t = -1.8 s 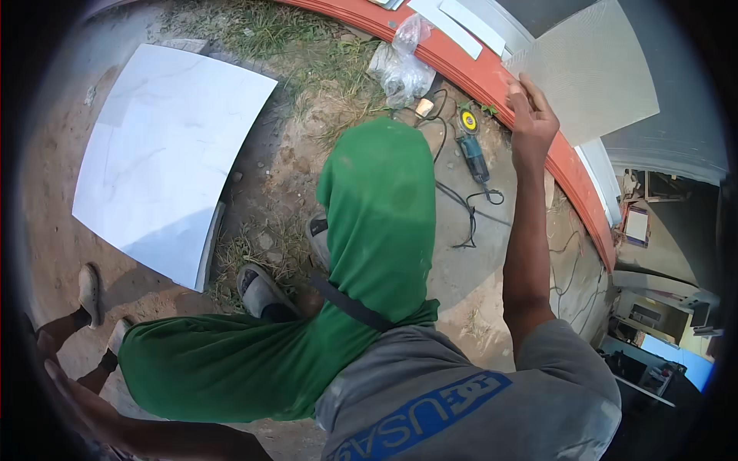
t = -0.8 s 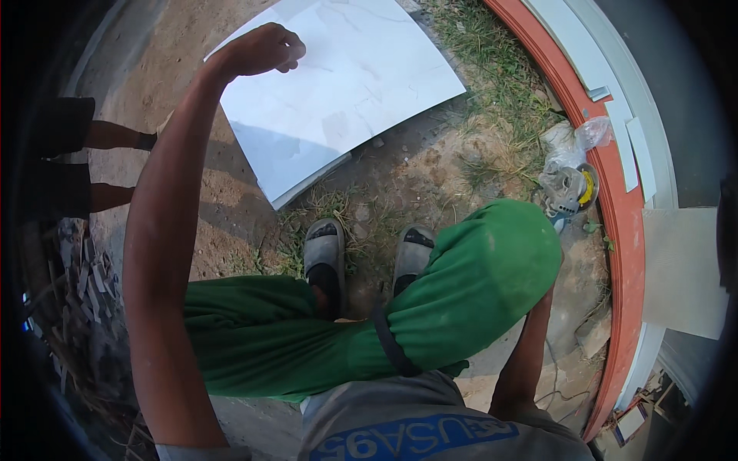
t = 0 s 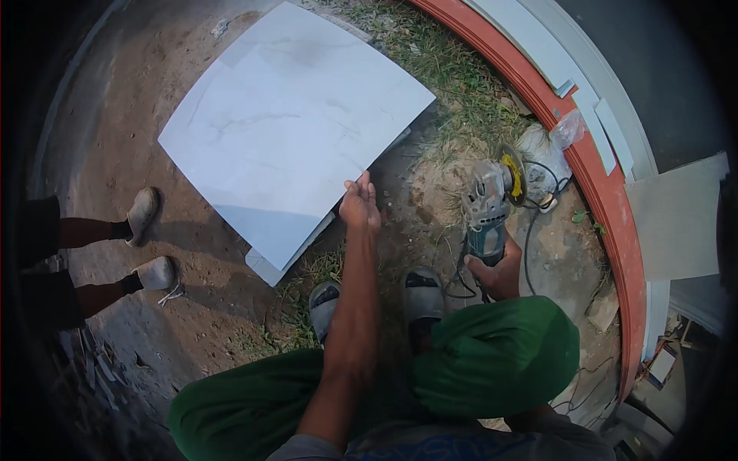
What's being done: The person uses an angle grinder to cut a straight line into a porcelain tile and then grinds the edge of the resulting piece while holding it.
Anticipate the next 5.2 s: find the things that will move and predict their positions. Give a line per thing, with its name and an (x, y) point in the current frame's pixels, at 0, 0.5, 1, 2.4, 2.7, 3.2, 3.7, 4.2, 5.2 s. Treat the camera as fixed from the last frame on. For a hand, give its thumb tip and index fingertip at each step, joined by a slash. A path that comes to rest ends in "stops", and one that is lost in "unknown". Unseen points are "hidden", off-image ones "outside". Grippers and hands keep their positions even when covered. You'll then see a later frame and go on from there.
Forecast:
teal angle grinder with yellow disc: (487, 216) (429, 192) (419, 197) (358, 201) (357, 214) (368, 218) (370, 215) (371, 212) (365, 204)
large white marbled porcelain tile: (288, 124) (283, 148) stops
left hand: (347, 184)/(353, 179) (401, 197)/(433, 192) (398, 208)/(423, 205) (336, 216)/(370, 196) (344, 227)/(363, 212) (394, 231)/(391, 226) (390, 231)/(391, 224) (390, 229)/(392, 224) (383, 223)/(384, 220)
right hand: (471, 257)/(478, 230) (429, 239)/(426, 226) (420, 246)/(420, 238) (383, 246)/(382, 216) (377, 258)/(374, 227) (389, 258)/(386, 240) (389, 257)/(385, 240) (389, 253)/(385, 237) (379, 247)/(382, 236)

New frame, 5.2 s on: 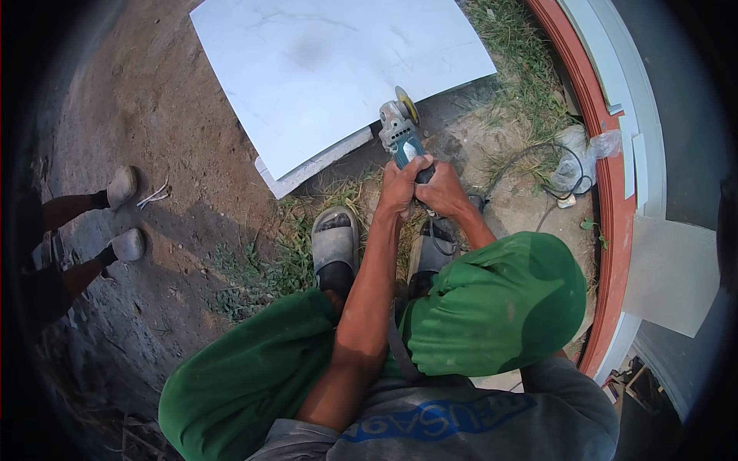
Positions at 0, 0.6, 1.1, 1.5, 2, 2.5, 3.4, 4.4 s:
teal angle grinder with yellow disc: (401, 138) (398, 131) (395, 127) (392, 123) (390, 117) (388, 115) (385, 110) (425, 155)
left hand: (426, 159)/(425, 158) (421, 151)/(423, 151) (418, 146)/(419, 145) (415, 142)/(416, 141) (414, 137)/(416, 138) (412, 133)/(413, 133) (408, 128)/(411, 128) (445, 176)/(442, 171)
right hand: (412, 183)/(415, 174) (414, 179)/(411, 167) (411, 174)/(410, 167) (407, 170)/(408, 166) (401, 163)/(405, 157) (400, 160)/(400, 152) (397, 156)/(396, 146) (432, 199)/(432, 188)

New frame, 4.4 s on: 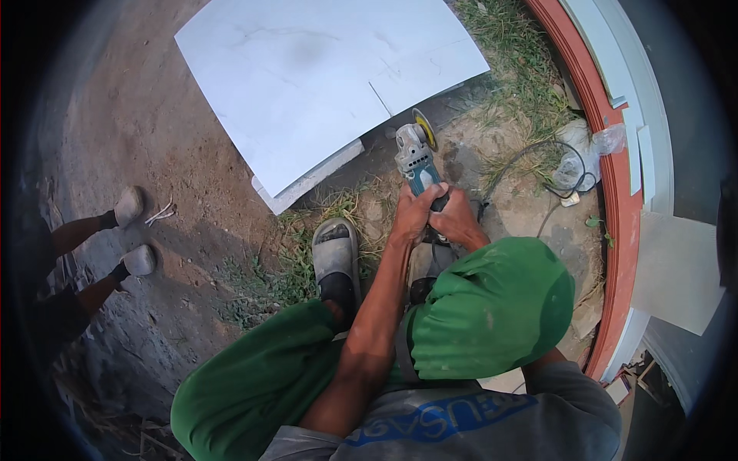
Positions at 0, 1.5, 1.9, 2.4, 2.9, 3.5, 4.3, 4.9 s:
teal angle grinder with yellow disc: (419, 165) (385, 140) (382, 136) (380, 135) (381, 132) (377, 126) (377, 122) (524, 149)
left hand: (439, 186)/(437, 180) (410, 160)/(411, 156) (408, 155)/(408, 151) (404, 153)/(406, 150) (405, 151)/(405, 146) (400, 143)/(400, 141) (400, 140)/(399, 137) (456, 87)/(433, 79)
right hand: (427, 209)/(428, 197) (400, 184)/(403, 177) (395, 182)/(398, 174) (391, 181)/(395, 171) (392, 178)/(396, 171) (392, 172)/(392, 161) (388, 167)/(390, 159) (502, 181)/(506, 175)

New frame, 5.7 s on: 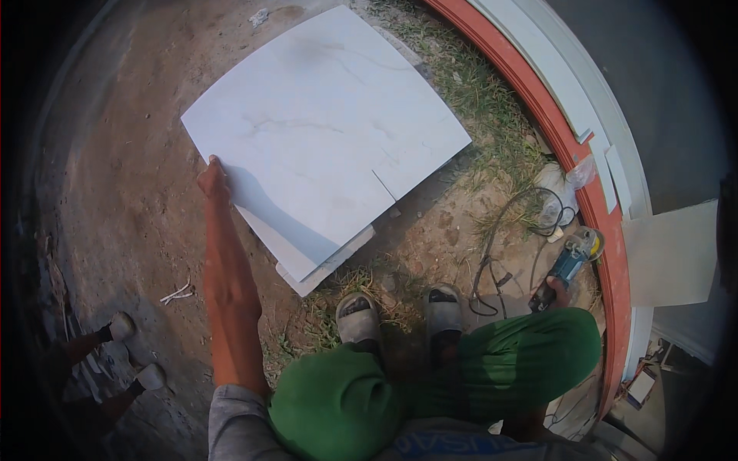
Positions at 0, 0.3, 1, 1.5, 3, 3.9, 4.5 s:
teal angle grinder with yellow disc: (571, 262) (566, 257) (571, 271) (558, 254) (338, 94) (329, 72) (328, 72)
large white marbled porcelain tile: (321, 134) (311, 151) (314, 165) (276, 183) (322, 183) stops
left hand: (213, 154)/(220, 163) (216, 196)/(222, 206) (196, 155)/(186, 166) (192, 257)/(194, 275) (339, 116)/(345, 125) (328, 83)/(332, 88) (327, 83)/(333, 88)
right hand: (553, 278)/(547, 280) (548, 277)/(543, 279) (553, 288)/(545, 289) (540, 271)/(535, 271) (340, 126)/(353, 125) (330, 99)/(342, 106) (330, 99)/(339, 106)

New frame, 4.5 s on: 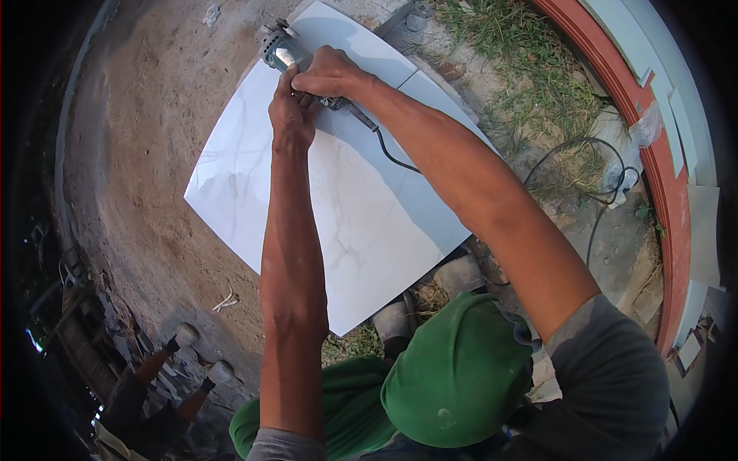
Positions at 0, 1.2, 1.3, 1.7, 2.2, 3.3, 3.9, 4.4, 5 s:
teal angle grinder with yellow disc: (287, 54) (280, 50) (281, 49) (281, 49) (287, 53) (339, 54) (377, 94) (337, 99) (300, 69)
left hand: (290, 68)/(304, 67) (280, 59)/(297, 64) (284, 56)/(300, 63) (284, 55)/(297, 64) (292, 60)/(305, 70) outside outside outside outside
right hand: (299, 85)/(318, 85) (287, 80)/(306, 77) (289, 78)/(308, 76) (289, 77)/(307, 76) (295, 83)/(315, 82) (361, 107)/(375, 99) (403, 172)/(416, 166) (349, 138)/(368, 134) (303, 79)/(316, 82)

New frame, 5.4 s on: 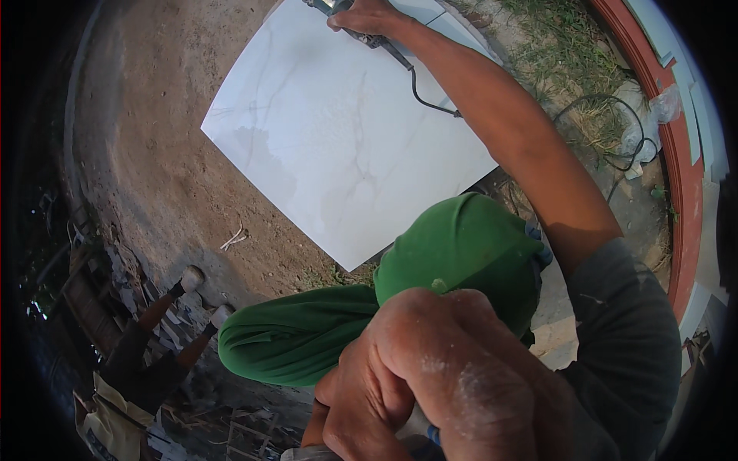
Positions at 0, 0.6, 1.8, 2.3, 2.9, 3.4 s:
teal angle grinder with yellow disc: (330, 6) (332, 10) (347, 23) (353, 25) (358, 32) (370, 32)
left hand: outside (375, 437)/(475, 458) (392, 431)/(470, 450) (401, 433)/(469, 451) (416, 430)/(473, 446) (438, 432)/(484, 445)
right hand: (334, 9)/(349, 16) (335, 8)/(350, 18) (350, 19)/(362, 22) (357, 24)/(366, 31) (361, 29)/(374, 39) (375, 32)/(387, 41)

